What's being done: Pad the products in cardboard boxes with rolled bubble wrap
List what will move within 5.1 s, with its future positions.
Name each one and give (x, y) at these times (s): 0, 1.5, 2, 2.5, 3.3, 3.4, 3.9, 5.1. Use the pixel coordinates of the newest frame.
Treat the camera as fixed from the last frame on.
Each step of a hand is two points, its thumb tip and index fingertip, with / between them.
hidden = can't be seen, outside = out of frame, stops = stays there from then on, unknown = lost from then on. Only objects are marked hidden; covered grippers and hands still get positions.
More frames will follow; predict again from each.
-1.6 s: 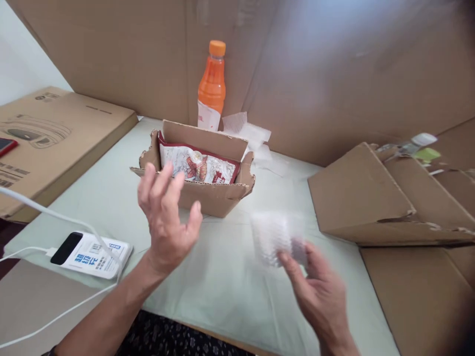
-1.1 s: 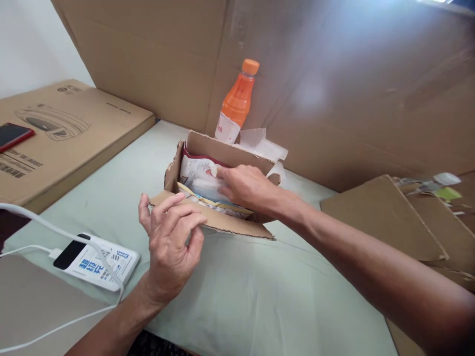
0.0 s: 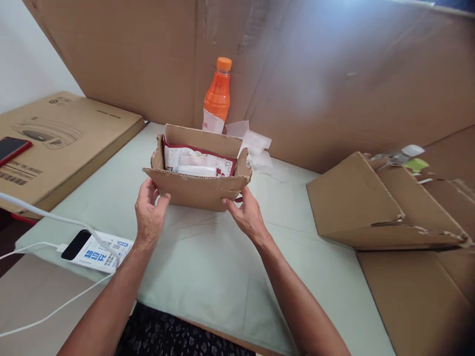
cardboard box with white and maroon snack bags: (197, 173) (80, 104) (90, 101) (109, 101) stops
cardboard box with white carton: (356, 201) (356, 201) (356, 201) (356, 201) (364, 220) (343, 233) (270, 240) (213, 193)
left hand: (171, 193)/(161, 176) (87, 133)/(6, 98) (94, 115)/(51, 98) (140, 147)/(120, 132) (225, 218)/(217, 196) (223, 227)/(214, 201) (224, 258)/(215, 225) (195, 213)/(183, 200)
right hand: (225, 202)/(229, 188) (127, 129)/(135, 100) (128, 165)/(127, 148) (183, 194)/(178, 188) (363, 226)/(363, 234) (364, 265)/(359, 263) (320, 271)/(303, 252) (249, 161)/(251, 168)

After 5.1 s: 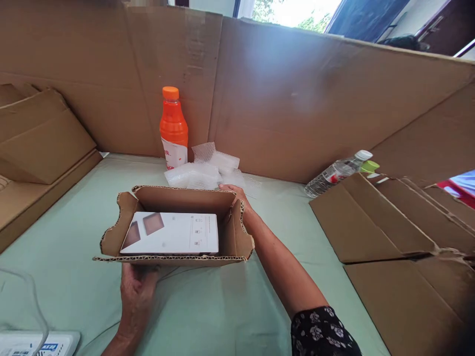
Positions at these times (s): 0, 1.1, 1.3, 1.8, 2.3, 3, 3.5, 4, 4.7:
cardboard box with white carton: (178, 229) (165, 221) (155, 216) (160, 214) (158, 223) stops
narrow bubble wrap strip: hidden (254, 257) (254, 257) (254, 257) (254, 257) (254, 257) (254, 257) (247, 254) (307, 311)
long bubble wrap strip: hidden hidden hidden (249, 185) (268, 351) outside outside outside (240, 313)
left hand: (156, 262)/(142, 246) (149, 257)/(116, 238) (146, 248)/(115, 231) (144, 250)/(121, 233) (182, 353)/(175, 300) outside/(196, 322) outside (214, 326)/(222, 306) (249, 258)/(250, 243)
right hand: (216, 184)/(219, 190) (217, 261)/(216, 235) (225, 235)/(219, 225) (264, 179)/(258, 176) (268, 289)/(275, 292) outside outside (262, 265)/(263, 261) (319, 304)/(319, 299)

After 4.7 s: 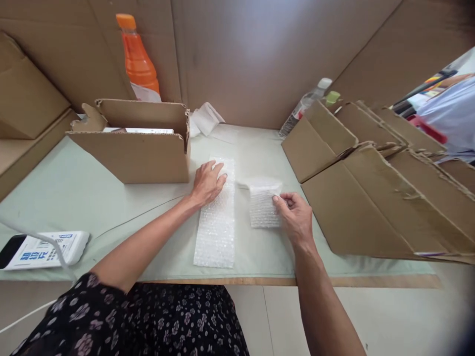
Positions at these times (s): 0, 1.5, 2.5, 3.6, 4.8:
narrow bubble wrap strip: (263, 203) (213, 247) (214, 229) (208, 227) (192, 249)
long bubble wrap strip: (217, 216) (216, 193) (212, 194) (206, 203) (202, 242)
left hand: (222, 177)/(224, 169) (203, 232)/(208, 221) (201, 241)/(201, 240) (197, 237)/(205, 220) (194, 238)/(196, 228)
right hand: (272, 196)/(276, 197) (239, 276)/(225, 262) (247, 243)/(242, 235) (220, 237)/(212, 228) (213, 224)/(213, 218)

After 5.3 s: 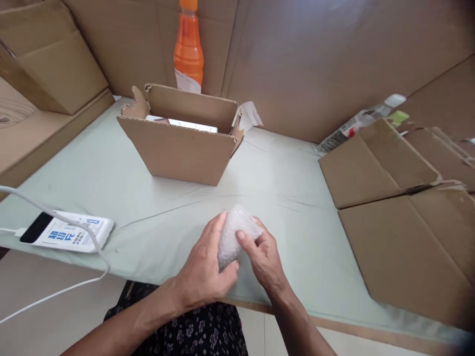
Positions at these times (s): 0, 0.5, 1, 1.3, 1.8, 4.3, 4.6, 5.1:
cardboard box with white carton: (184, 136) (184, 136) (189, 135) (191, 137) (17, 98) stops
narrow bubble wrap strip: (236, 235) (249, 203) (245, 113) (227, 127) (219, 130) hidden hidden hidden
long bubble wrap strip: (236, 235) (251, 205) (251, 118) (232, 131) (223, 133) hidden hidden hidden
left hand: (229, 252)/(223, 211) (206, 204)/(212, 167) (166, 139)/(184, 131) (167, 142)/(185, 132) (161, 140)/(167, 118) (100, 180)/(91, 156) (212, 231)/(216, 219) (203, 222)/(208, 212)
right hand: (236, 231)/(233, 218) (258, 198)/(258, 188) (247, 108)/(259, 107) (227, 131)/(236, 132) (231, 132)/(237, 141) (163, 169)/(155, 162) (321, 177)/(319, 165) (365, 168)/(368, 179)

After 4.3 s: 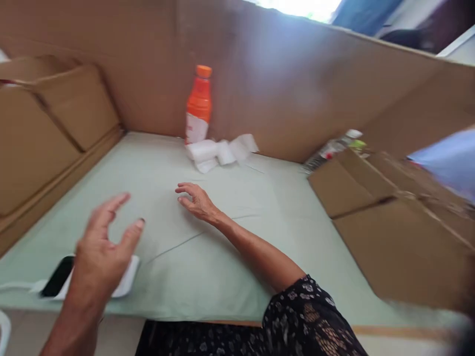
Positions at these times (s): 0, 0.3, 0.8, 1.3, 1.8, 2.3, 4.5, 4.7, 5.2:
cardboard box with red snack packets: (345, 184) (345, 184) (355, 185) (250, 216) (235, 182) (231, 180) (245, 169) (245, 169) (236, 163)
square bubble wrap sheet: (239, 148) (239, 148) (239, 148) (239, 148) (239, 148) (244, 144) (292, 218) stops
left hand: (138, 221)/(126, 197) (235, 257)/(235, 244) (229, 250)/(228, 239) (214, 251)/(203, 231) (207, 205)/(200, 194) (203, 208)/(196, 194) (206, 207)/(201, 193) (210, 206)/(197, 184) (208, 201)/(192, 180)
right hand: (180, 200)/(173, 194) (318, 198)/(314, 188) (346, 189)/(351, 197) (326, 226)/(309, 218) (269, 201)/(255, 197) (249, 149)/(247, 147) unknown

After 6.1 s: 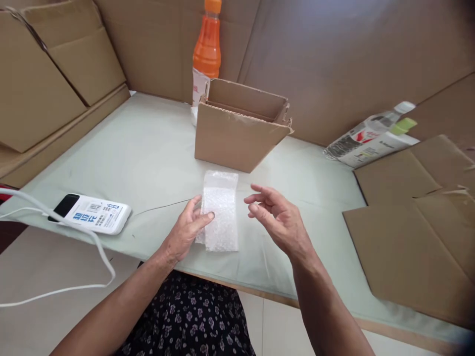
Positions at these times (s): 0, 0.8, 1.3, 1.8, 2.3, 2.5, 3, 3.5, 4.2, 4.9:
square bubble wrap sheet: (220, 211) (211, 215) (212, 216) (217, 216) (222, 216) (225, 215) (224, 209) (234, 206) (206, 215) (205, 220)
left hand: (214, 210)/(206, 195) (182, 221)/(187, 202) (205, 209)/(213, 191) (190, 230)/(201, 211) (192, 217)/(195, 216) (196, 217)/(194, 213) (193, 203)/(193, 203) (200, 197)/(201, 198) (199, 211)/(208, 208) (191, 219)/(201, 218)
right hand: (246, 207)/(245, 188) (270, 241)/(267, 237) (223, 209)/(221, 195) (256, 246)/(240, 239) (254, 237)/(251, 218) (251, 230)/(248, 231) (252, 221)/(255, 214) (262, 214)/(265, 216) (218, 243)/(212, 230) (228, 249)/(215, 243)

